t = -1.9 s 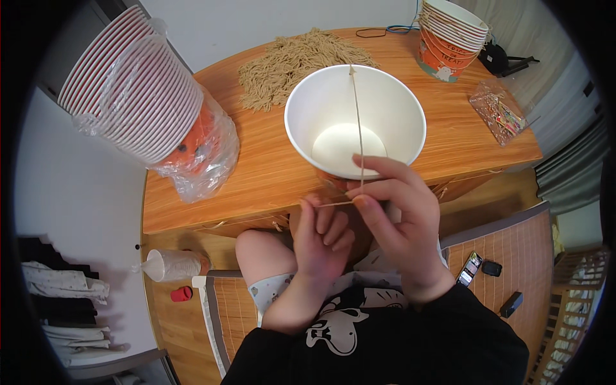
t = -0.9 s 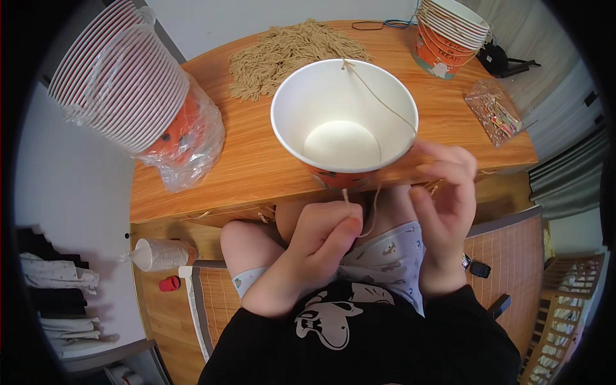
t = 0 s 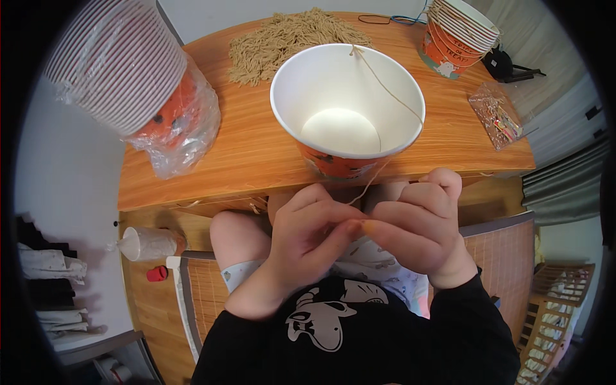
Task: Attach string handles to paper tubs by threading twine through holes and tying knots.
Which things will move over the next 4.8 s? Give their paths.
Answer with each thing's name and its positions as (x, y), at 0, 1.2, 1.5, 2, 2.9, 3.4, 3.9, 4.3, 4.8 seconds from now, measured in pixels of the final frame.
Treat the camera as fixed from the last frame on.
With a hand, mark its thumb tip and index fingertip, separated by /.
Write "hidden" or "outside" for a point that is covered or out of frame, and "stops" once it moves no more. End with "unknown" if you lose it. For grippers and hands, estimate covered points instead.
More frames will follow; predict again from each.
orange paper tub with white inside: (346, 108) (333, 105) (325, 103) (336, 108) (346, 102) stops
tan twine piece: (412, 142) (368, 167) (372, 165) (377, 184) (406, 144) (402, 143) (402, 144) (400, 138) (393, 133)
left hand: (356, 224)/(362, 216) (343, 174)/(340, 175) (345, 169)/(342, 170) (350, 207)/(357, 221) (339, 178)/(345, 179) (341, 186)/(344, 167) (333, 184)/(342, 169) (331, 184)/(335, 171) (323, 190)/(326, 172)
right hand: (375, 234)/(366, 226) (376, 135)/(349, 127) (367, 142)/(338, 137) (370, 143)/(351, 124) (347, 214)/(351, 203) (352, 213)/(374, 195) (353, 210)/(363, 200) (351, 195)/(354, 181) (341, 197)/(346, 184)

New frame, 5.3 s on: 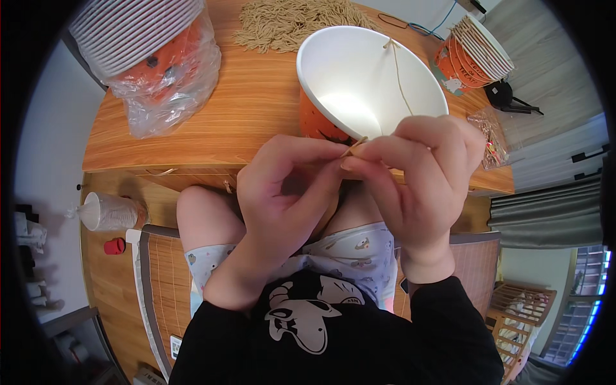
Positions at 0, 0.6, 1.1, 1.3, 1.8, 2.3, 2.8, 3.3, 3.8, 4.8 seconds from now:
tan twine piece: (408, 108) (404, 112) (402, 110) (399, 105) (396, 107) (394, 102) (397, 111) (399, 118) (403, 126) (405, 132)
left hand: (337, 161)/(332, 145) (329, 156)/(341, 152) (332, 160)/(341, 151) (349, 165)/(344, 147) (346, 167)/(342, 152) (339, 171)/(336, 158) (341, 167)/(336, 149) (345, 171)/(340, 161) (344, 177)/(344, 165) (339, 172)/(355, 167)
right hand: (349, 164)/(371, 149) (358, 177)/(366, 154) (366, 170)/(366, 159) (371, 165)/(368, 151) (362, 160)/(370, 142) (374, 156)/(389, 128) (370, 159)/(408, 147) (365, 167)/(399, 182) (363, 174)/(384, 189) (362, 178)/(389, 187)

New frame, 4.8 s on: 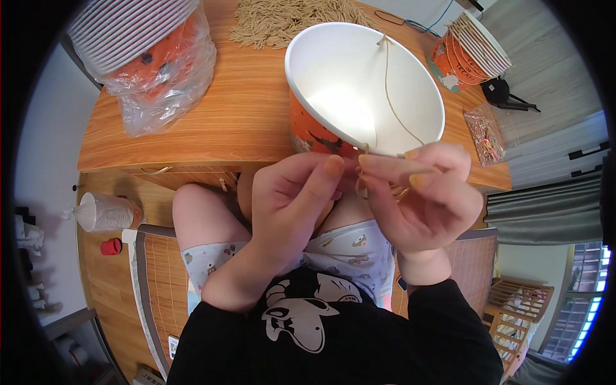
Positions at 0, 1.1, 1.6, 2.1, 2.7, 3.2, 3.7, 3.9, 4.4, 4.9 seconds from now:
orange paper tub with white inside: (362, 92) (362, 92) (362, 92) (362, 92) (365, 92) (359, 92) (363, 95) (357, 101) (505, 68) (507, 23)
tan twine piece: (404, 127) (428, 137) (428, 136) (416, 141) (411, 157) (444, 159) (423, 88) (416, 65) (489, 32) (500, 28)
left hand: (337, 168)/(353, 163) (340, 145)/(352, 161) (340, 147)/(357, 162) (340, 176)/(348, 157) (362, 177)/(379, 168) (337, 142)/(333, 146) (361, 169)/(357, 142) (347, 172)/(356, 148) (228, 93)/(231, 95) (243, 99)/(243, 106)
right hand: (360, 174)/(388, 183) (384, 191)/(432, 177) (388, 194)/(435, 180) (362, 191)/(404, 187) (383, 213)/(402, 218) (429, 197)/(453, 196) (424, 129)/(426, 116) (437, 127)/(453, 101) (515, 113)/(524, 114) (519, 29)/(522, 34)

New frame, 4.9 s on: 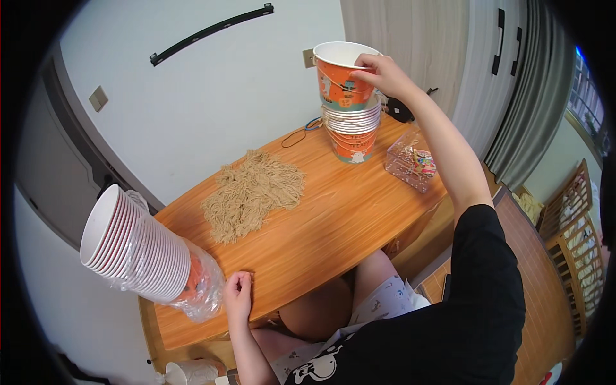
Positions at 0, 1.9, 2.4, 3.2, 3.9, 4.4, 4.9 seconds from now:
orange paper tub with white inside: (346, 75) (350, 102) stops
orange paper tub with white inside: (102, 224) (101, 218) (92, 213) (260, 272) (267, 270) stops
tan twine piece: hidden hidden (300, 178) (381, 243) (327, 345) (320, 340) (313, 334)
left hand: (248, 274)/(251, 277) (107, 246)/(106, 235) (91, 238)/(91, 237) (261, 318)/(256, 316) (306, 361)/(292, 323) (311, 347)/(322, 353) (309, 335)/(313, 335)
right hand: (355, 72)/(361, 71) (298, 175)/(299, 173) (295, 171)/(298, 170) (434, 242)/(424, 239) (335, 335)/(333, 333) (324, 344)/(312, 332) (313, 333)/(312, 329)

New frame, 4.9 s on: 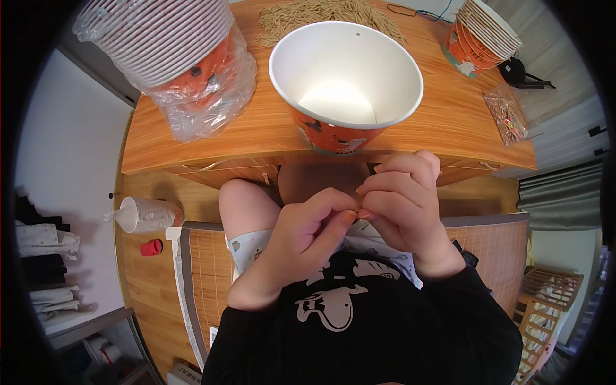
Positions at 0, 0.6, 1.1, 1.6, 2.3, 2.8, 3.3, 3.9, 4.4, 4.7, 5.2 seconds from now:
orange paper tub with white inside: (344, 85) (344, 85) (343, 82) (338, 82) (328, 80) (345, 75) stops
tan twine piece: (357, 212) (345, 176) (339, 141) (341, 139) (319, 137) (334, 126) (332, 126) (358, 150) (349, 138) (347, 134) (343, 135)
left hand: (350, 212)/(354, 214) (338, 184)/(332, 191) (334, 150)/(328, 161) (340, 147)/(332, 155) (322, 150)/(322, 144) (321, 139)/(338, 136) (325, 136)/(340, 133) (347, 148)/(345, 133) (347, 148)/(343, 136) (339, 147)/(339, 134) (338, 154)/(334, 139)
right hand: (356, 212)/(364, 202) (365, 192)/(390, 177) (391, 126)/(406, 120) (372, 113)/(370, 106) (358, 103)/(349, 99) (352, 165)/(348, 157) (330, 164)/(349, 158) (356, 178)/(372, 170) (347, 172)/(366, 149) (352, 159)/(361, 145) (347, 158)/(355, 143)

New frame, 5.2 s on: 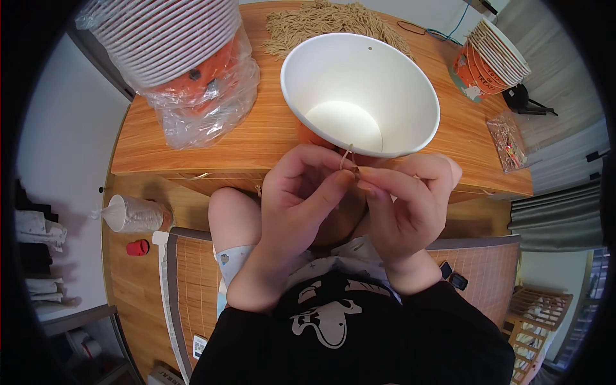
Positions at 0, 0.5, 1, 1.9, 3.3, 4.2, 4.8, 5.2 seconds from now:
tan twine piece: (349, 161) (335, 165) (345, 161) (342, 164) (349, 160) (381, 160) stops
left hand: (342, 182)/(339, 165) (340, 168)/(333, 159) (343, 170)/(337, 162) (332, 177)/(327, 159) (342, 168)/(344, 147) (361, 164)/(357, 155) stops
right hand: (351, 186)/(362, 172) (353, 163)/(355, 147) (359, 167)/(358, 150) (360, 177)/(359, 161) (356, 169)/(361, 154) (394, 163)/(441, 142) (377, 167)/(384, 155) (382, 162)/(393, 157)

